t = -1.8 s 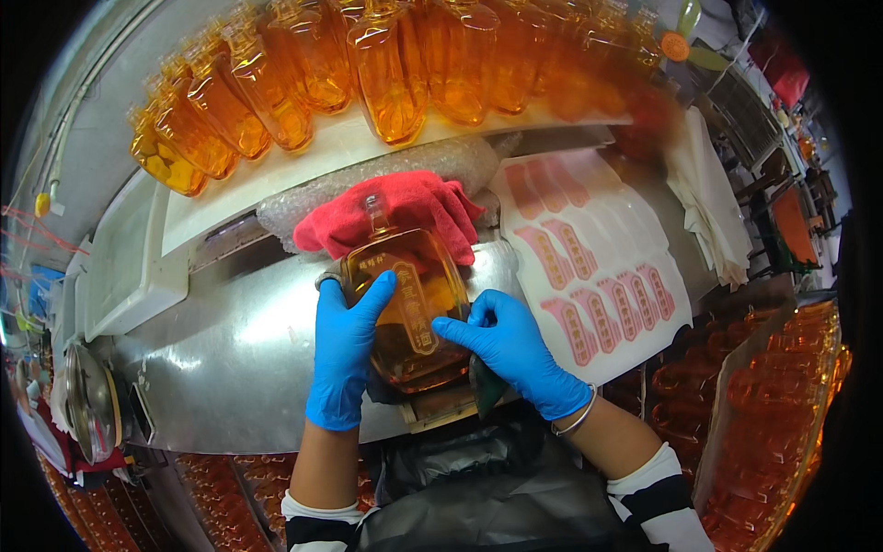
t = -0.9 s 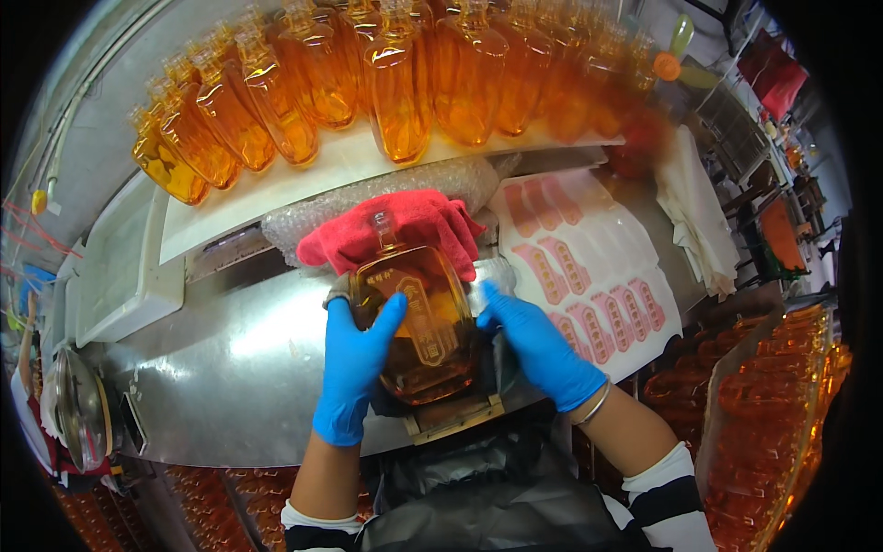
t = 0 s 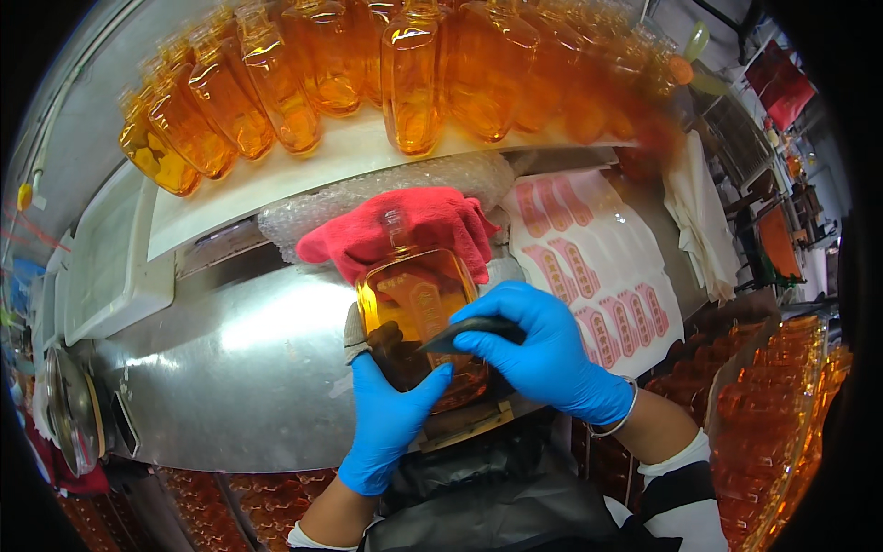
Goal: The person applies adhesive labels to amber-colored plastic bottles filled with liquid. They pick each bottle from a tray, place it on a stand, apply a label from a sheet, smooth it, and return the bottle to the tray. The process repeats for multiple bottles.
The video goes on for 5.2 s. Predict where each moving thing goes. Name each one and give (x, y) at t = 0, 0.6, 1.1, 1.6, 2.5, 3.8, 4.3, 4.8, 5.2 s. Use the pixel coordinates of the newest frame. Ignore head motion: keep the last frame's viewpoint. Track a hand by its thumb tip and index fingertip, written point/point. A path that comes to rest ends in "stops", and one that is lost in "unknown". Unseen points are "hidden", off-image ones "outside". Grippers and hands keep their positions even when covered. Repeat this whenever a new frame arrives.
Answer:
amber bottle: (422, 323) (414, 320) (401, 330) (414, 330) (429, 326) hidden hidden hidden hidden
dark green scraper: (466, 335) hidden hidden (413, 256) (489, 255) hidden hidden hidden (718, 476)
pink and gold label: (429, 309) (418, 324) (419, 323) (419, 323) (425, 317) hidden hidden hidden hidden
left hand: (444, 369)/(377, 321) (379, 282)/(372, 274) (331, 275)/(353, 253) (333, 276)/(371, 273) (433, 375)/(435, 329) (419, 237)/(471, 239) (511, 268)/(533, 257) (525, 264)/(534, 264) (421, 104)/(411, 79)
right hand: (465, 344)/(462, 321) (495, 405)/(487, 389) (432, 199)/(452, 204) (424, 257)/(429, 237) (503, 214)/(483, 226) unknown

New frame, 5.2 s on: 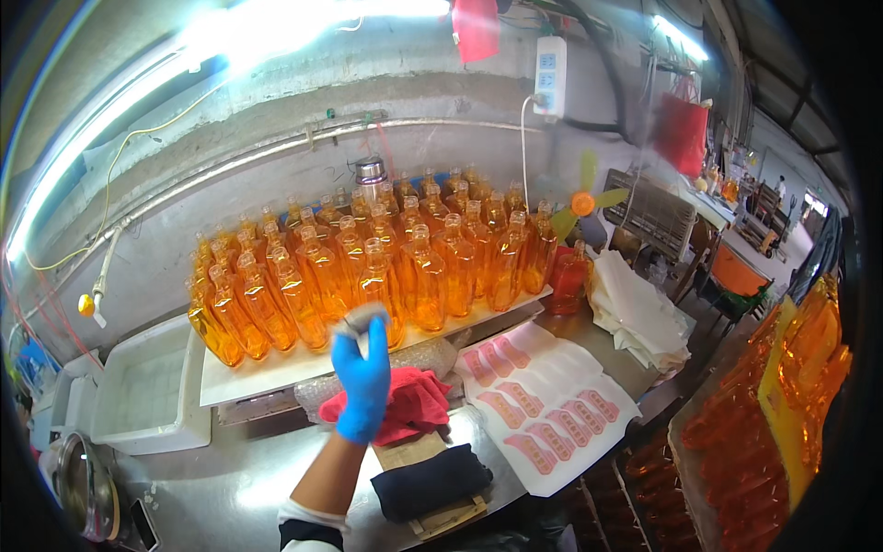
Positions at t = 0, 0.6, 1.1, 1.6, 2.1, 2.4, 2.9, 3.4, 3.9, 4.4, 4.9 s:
amber bottle: (379, 293) (357, 383) (402, 461) (409, 458) stops
dark green scraper: (697, 488) (562, 423) (565, 395) (577, 361) (468, 481) (445, 447) (469, 507) (469, 506) (473, 498) (474, 499) (490, 458)
pink and gold label: (512, 352) (512, 352) (541, 359) (559, 347) (418, 459) (413, 444) stops
left hand: (381, 323)/(374, 308) (325, 378)/(304, 363) (388, 463)/(356, 441) (393, 459)/(368, 441) (407, 471)/(367, 442) (420, 470)/(376, 445) (388, 430)/(375, 427) (388, 430)/(374, 427) (386, 430)/(374, 428) (384, 430)/(373, 425) (409, 460)/(370, 433)

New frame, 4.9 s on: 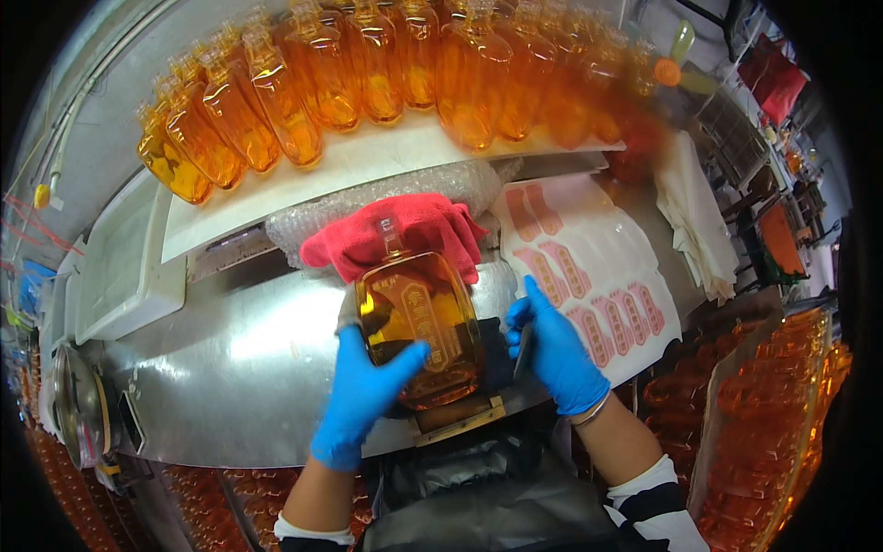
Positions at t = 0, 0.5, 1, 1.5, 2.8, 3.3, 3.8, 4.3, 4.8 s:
amber bottle: (472, 83) (472, 83) (472, 83) (472, 83) (472, 83) (472, 83) (472, 83) (422, 99) (404, 330)
dark green scraper: (524, 351) (387, 204) (507, 277) (496, 272) hidden hidden (701, 509) (616, 366) (634, 308)
left hand: (419, 341)/(368, 291) (429, 375)/(374, 320) (351, 290)/(362, 272) (328, 276)/(356, 263) (515, 271)/(541, 257) (462, 274)/(479, 248) (518, 83)/(449, 23) (430, 100)/(384, 86) (371, 328)/(361, 312)
right hand: (521, 285)/(508, 313) (391, 244)/(392, 227) (498, 218)/(484, 232) (420, 207)/(452, 223) unknown

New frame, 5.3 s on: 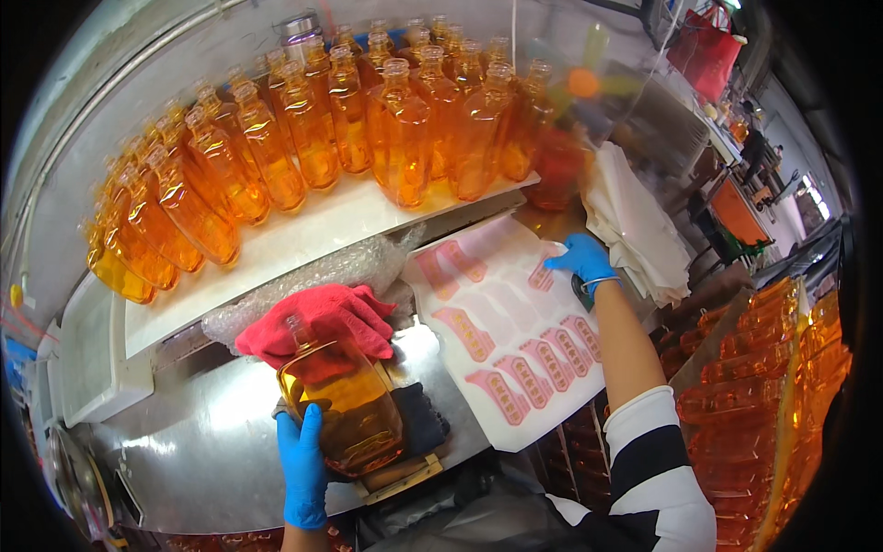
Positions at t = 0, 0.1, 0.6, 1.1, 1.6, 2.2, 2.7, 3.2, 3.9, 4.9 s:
dark green scraper: (584, 293) (579, 289) (456, 425) (443, 454) (436, 474) (438, 475) (480, 389) (468, 369) (417, 462) (473, 425)
pink and gold label: (545, 270) (547, 262) (355, 445) (339, 417) (338, 405) (337, 411) (344, 402) (348, 399) (339, 406) (346, 401)
left hand: (313, 408)/(297, 388) (316, 408)/(292, 385) (308, 408)/(294, 379) (336, 390)/(304, 360) (330, 375)/(307, 358) (328, 375)/(307, 358) (318, 399)/(291, 370) (330, 431)/(307, 396) (318, 374)/(306, 361) (355, 432)/(304, 395)
right hand: (548, 265)/(567, 252) (554, 253)/(569, 250) (373, 411)/(365, 403) (372, 410)/(407, 392) (371, 424)/(412, 409) (369, 428)/(412, 410) (471, 334)/(462, 362) (480, 337)/(457, 353) (375, 420)/(409, 419) (304, 332)/(308, 322)

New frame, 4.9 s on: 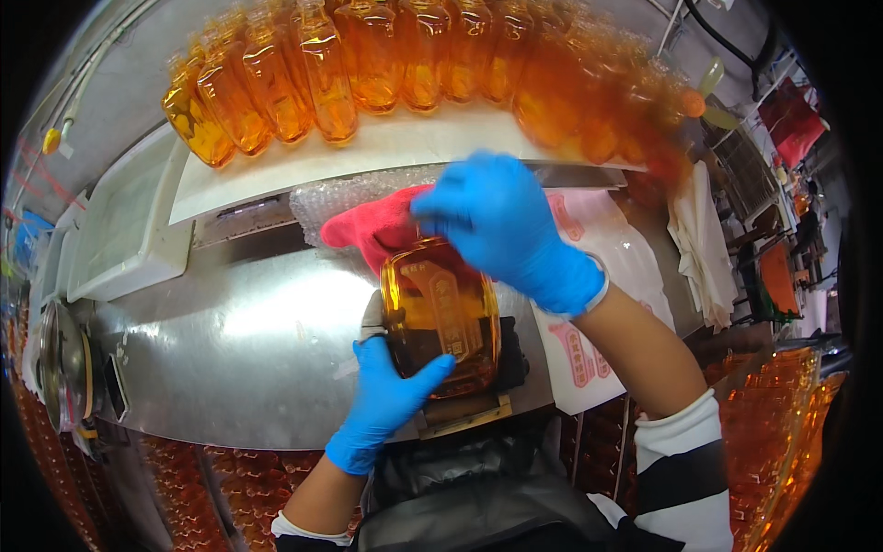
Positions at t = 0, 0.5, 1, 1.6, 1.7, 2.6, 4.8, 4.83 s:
amber bottle: (441, 317) (461, 317) (133, 364) (109, 335) (100, 334) stops
amber bottle: (197, 127) (197, 127) (197, 127) (197, 127) (197, 127) (219, 228) (433, 318) (433, 316)
dark green scraper: (557, 373) (583, 360) (569, 312) (550, 320) (549, 322) (622, 332) (502, 401) (497, 398)
pink and gold label: (565, 216) (565, 216) (565, 216) (565, 216) (565, 216) (565, 216) (440, 322) (439, 320)
left hand: (436, 354)/(381, 304) (457, 240)/(452, 239) (98, 349)/(98, 349) (81, 304)/(82, 308) (66, 300)/(61, 304) (189, 249)/(174, 233) (420, 278)/(396, 264) (420, 278)/(396, 264)
right hand: (433, 225)/(440, 216) (591, 350)/(587, 339) (586, 296)/(578, 284) (576, 303)/(560, 290) (581, 289)/(556, 289) (627, 288)/(626, 279) (462, 342)/(498, 342) (461, 340)/(497, 341)

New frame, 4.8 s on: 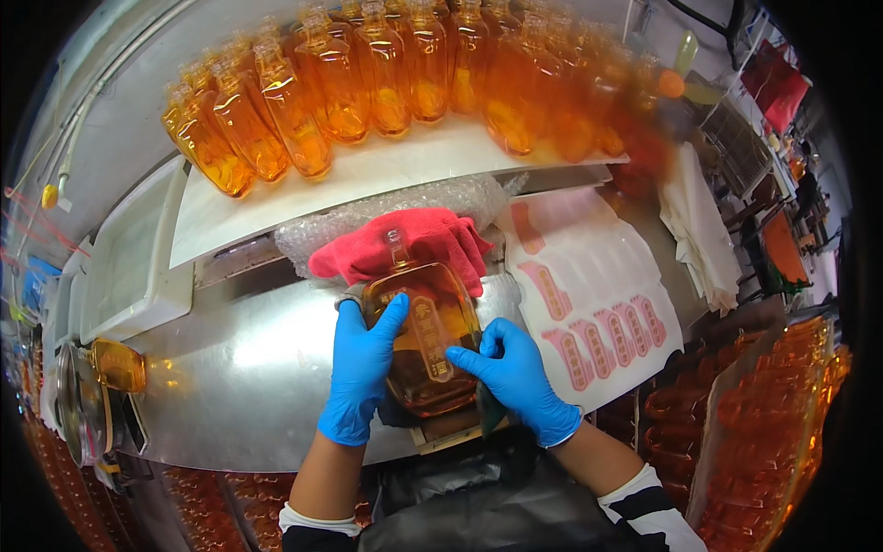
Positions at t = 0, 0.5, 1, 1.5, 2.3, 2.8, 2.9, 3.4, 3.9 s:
amber bottle: (422, 335) (424, 334) (426, 334) (428, 335) (425, 335) (431, 335) (416, 339) (200, 382) (151, 349)
dark green scraper: (491, 410) (487, 411) (510, 381) (526, 381) (464, 347) (454, 424) (497, 405) (579, 310) (612, 319)
pink and gold label: (430, 338) (428, 336) (428, 328) (431, 329) (425, 321) (438, 333) (432, 335) hidden hidden
left hand: (406, 300)/(385, 288) (404, 295)/(384, 285) (386, 299)/(376, 289) (365, 301)/(374, 287) (441, 387)/(366, 333) (339, 272)/(383, 272) (348, 252)/(394, 264) (151, 367)/(163, 360) (111, 309)/(109, 317)
right hand: (452, 356)/(489, 354) (453, 354)/(486, 357) (485, 325)/(489, 345) (510, 319)/(502, 343) (464, 349)/(460, 329) (485, 420)/(463, 415) (511, 410)/(505, 396) (604, 293)/(582, 280) (643, 283)/(620, 287)

